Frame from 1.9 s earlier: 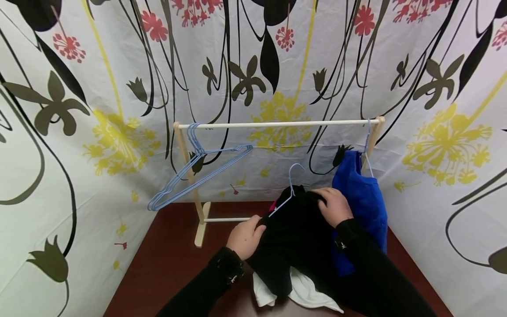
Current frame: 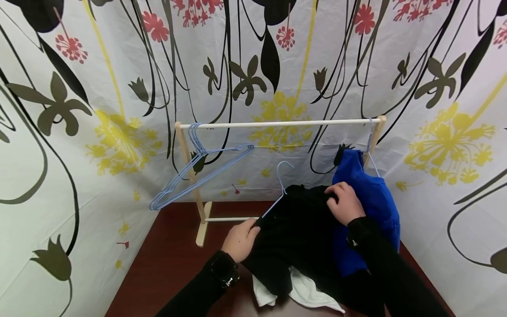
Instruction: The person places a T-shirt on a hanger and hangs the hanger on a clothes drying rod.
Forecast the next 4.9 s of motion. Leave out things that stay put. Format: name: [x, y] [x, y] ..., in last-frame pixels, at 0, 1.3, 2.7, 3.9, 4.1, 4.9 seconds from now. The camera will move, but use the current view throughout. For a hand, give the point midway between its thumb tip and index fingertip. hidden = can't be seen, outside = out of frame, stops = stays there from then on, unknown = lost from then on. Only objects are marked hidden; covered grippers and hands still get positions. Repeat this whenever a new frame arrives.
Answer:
black T-shirt: [301, 233] [306, 232] [314, 238] [330, 232] [333, 241] [336, 249]
light blue wire hanger: [284, 193] [292, 200] [307, 190] [337, 156] [340, 154] [348, 152]
left hand: [263, 228] [263, 235] [292, 233] [331, 208] [334, 204] [345, 195]
right hand: [332, 195] [350, 186] [315, 184] [336, 147] [337, 146] [349, 143]

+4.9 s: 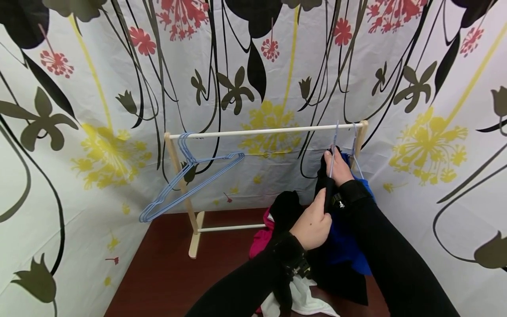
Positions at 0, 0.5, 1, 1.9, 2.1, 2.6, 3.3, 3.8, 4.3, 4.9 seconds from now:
black T-shirt: [326, 251] [325, 249] [326, 251] [316, 223] [319, 203] stops
light blue wire hanger: [334, 156] [332, 154] [329, 159] [322, 157] [325, 154] stops
left hand: [331, 198] [333, 195] [333, 201] [298, 217] [287, 222] [254, 229] [203, 211] [176, 192] [171, 194] [185, 201]
right hand: [334, 147] [333, 146] [331, 158] [322, 162] [306, 167] [268, 198] [291, 215] [303, 216] stops

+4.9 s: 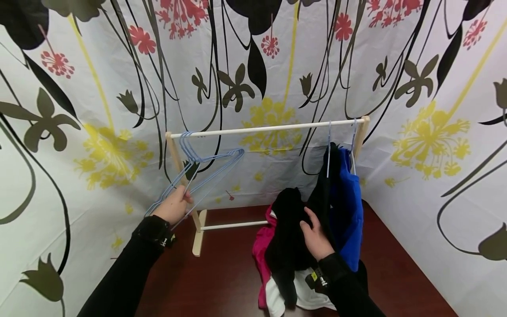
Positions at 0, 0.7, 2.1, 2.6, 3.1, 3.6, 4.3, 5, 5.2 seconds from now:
black T-shirt: [287, 241] [287, 241] [277, 241] [275, 243] [283, 242] [284, 242] [281, 240] [277, 243] [276, 243]
light blue wire hanger: [198, 161] [197, 162] [221, 202] [222, 202] [226, 203] [227, 204] [234, 206] [240, 204] [241, 204]
left hand: [188, 200] [191, 201] [219, 245] [220, 246] [223, 246] [223, 248] [227, 249] [233, 246] [235, 245]
right hand: [308, 215] [309, 218] [296, 201] [279, 195] [283, 207] [290, 206] [296, 190] [281, 197] [282, 195]

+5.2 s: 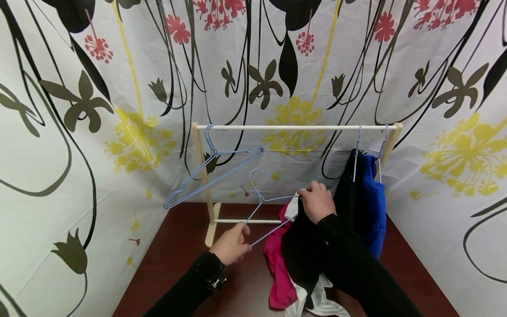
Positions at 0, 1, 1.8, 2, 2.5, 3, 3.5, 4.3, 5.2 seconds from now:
black T-shirt: [303, 247] [301, 251] [303, 252] [304, 251] [298, 247] [291, 246] [289, 245] [292, 251] [294, 251]
light blue wire hanger: [261, 202] [281, 199] [295, 195] [296, 196] [307, 190] [312, 188] [309, 192] [292, 198] [292, 200]
left hand: [253, 242] [269, 238] [283, 245] [286, 253] [265, 248] [252, 243] [253, 231] [279, 222] [274, 230]
right hand: [303, 196] [283, 203] [295, 198] [296, 198] [307, 193] [312, 191] [309, 196] [294, 204] [305, 198]

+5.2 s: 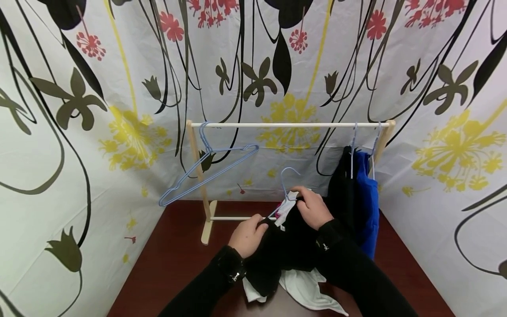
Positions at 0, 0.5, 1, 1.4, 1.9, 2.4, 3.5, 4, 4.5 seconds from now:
black T-shirt: [288, 247] [294, 244] [295, 242] [294, 238] [302, 240] [316, 240] [337, 236] [343, 237] [337, 217]
light blue wire hanger: [286, 197] [282, 200] [279, 200] [277, 194] [302, 179] [317, 162] [339, 155] stops
left hand: [268, 226] [265, 227] [260, 228] [263, 226] [290, 218] [314, 201] [339, 181] [343, 187] [320, 202]
right hand: [299, 195] [323, 191] [339, 193] [337, 190] [306, 181] [322, 160] [342, 159] [346, 167] [331, 166]

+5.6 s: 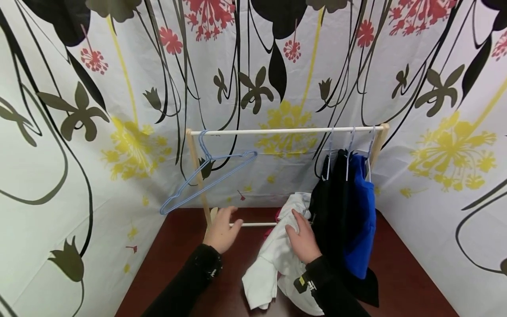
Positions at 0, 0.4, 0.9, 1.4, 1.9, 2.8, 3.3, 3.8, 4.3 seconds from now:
light blue wire hanger: hidden hidden hidden [214, 159] [214, 159] [211, 162] [229, 187] [238, 197] [239, 197]
left hand: [241, 214] [205, 191] [194, 183] [195, 187] [205, 199] [212, 203] [229, 231] [236, 241] [236, 240]
right hand: [294, 217] [307, 221] [309, 222] [310, 223] [310, 224] [311, 227] [311, 227] [282, 215] [284, 211]

